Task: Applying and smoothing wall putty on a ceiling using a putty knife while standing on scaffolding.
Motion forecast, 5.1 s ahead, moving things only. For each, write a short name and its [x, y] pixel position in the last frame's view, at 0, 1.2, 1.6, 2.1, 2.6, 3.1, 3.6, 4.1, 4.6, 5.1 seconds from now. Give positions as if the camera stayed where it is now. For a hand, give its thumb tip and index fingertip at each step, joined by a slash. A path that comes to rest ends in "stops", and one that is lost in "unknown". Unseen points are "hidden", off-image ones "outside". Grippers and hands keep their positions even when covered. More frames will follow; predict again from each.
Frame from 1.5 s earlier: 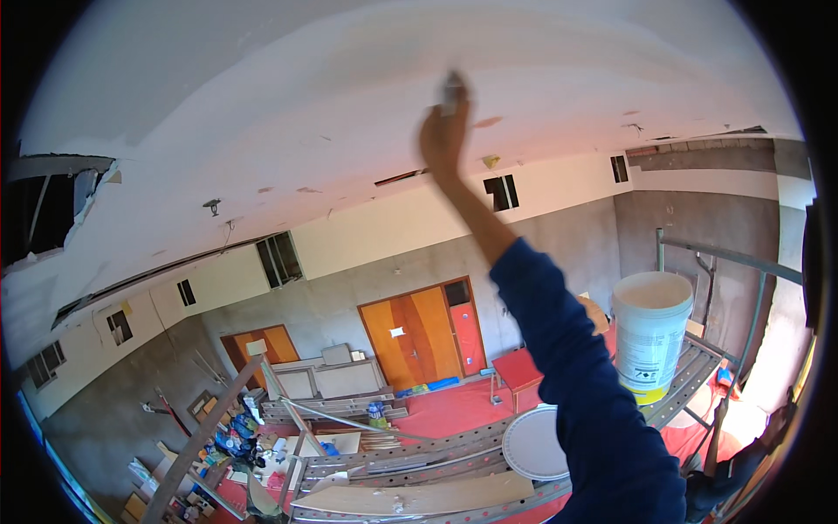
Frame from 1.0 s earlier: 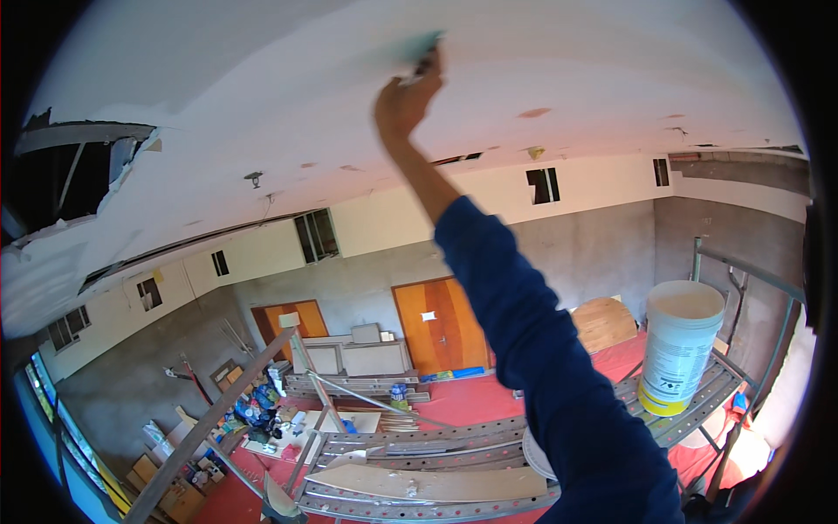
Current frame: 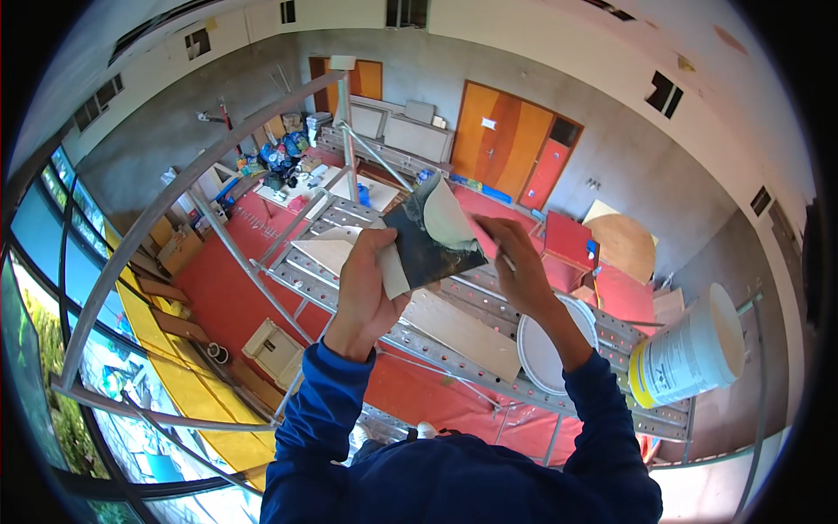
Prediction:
blue steel putty knife with pale grip: [495, 246] hidden hidden hidden hidden hidden [523, 144] hidden hidden hidden
dark steel putty knife with pale grip: [427, 241] [450, 223] hidden hidden hidden hidden [422, 123] [408, 175] [303, 245] [265, 240]
left hand: [386, 224]/[409, 214] [431, 231]/[439, 213] [328, 236]/[351, 217] [361, 263]/[357, 245] [315, 293]/[321, 292] [239, 312]/[243, 303] [373, 109]/[422, 90] [406, 201]/[382, 162] [275, 280]/[274, 251] [238, 255]/[251, 230]

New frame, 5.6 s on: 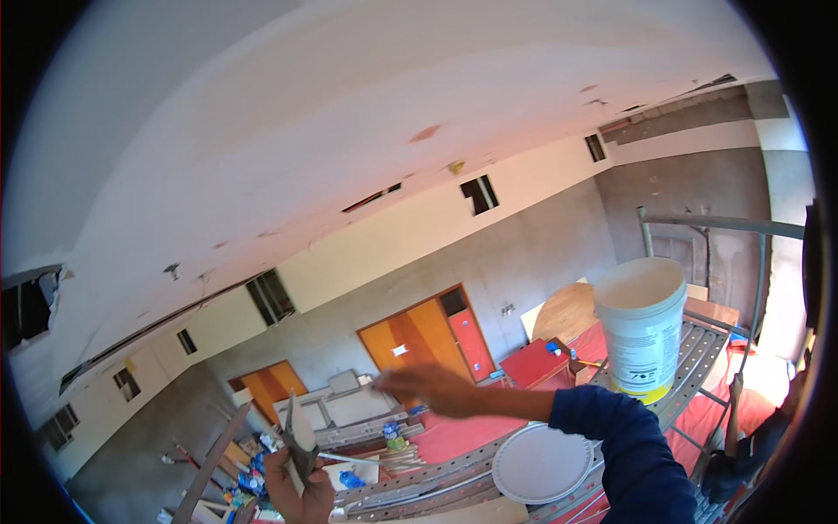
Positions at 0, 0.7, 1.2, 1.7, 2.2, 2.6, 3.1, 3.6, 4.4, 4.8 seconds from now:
blue steel putty knife with pale grip: [388, 388] [385, 56] [176, 226] [371, 341] [526, 17] [299, 74] [151, 181] [319, 462] [503, 483] [575, 451]
dark steel putty knife with pale grip: [300, 443] [243, 504] [232, 521] [291, 441] [288, 470] [235, 518] outside [297, 491] [437, 468] [550, 431]
left hand: [277, 446]/[298, 422] [231, 518]/[235, 508] outside/[222, 512] [275, 451]/[289, 427] [271, 479]/[275, 473] outside/[228, 521] outside [275, 498]/[287, 482] [423, 473]/[427, 459] [540, 441]/[540, 420]
right hand: [413, 378]/[380, 363] [364, 81]/[402, 36] [182, 257]/[167, 203] [403, 331]/[364, 317] [501, 29]/[534, 3] [279, 95]/[327, 44] [158, 207]/[157, 154] [336, 473]/[313, 447] [513, 475]/[505, 466] [586, 440]/[579, 428]

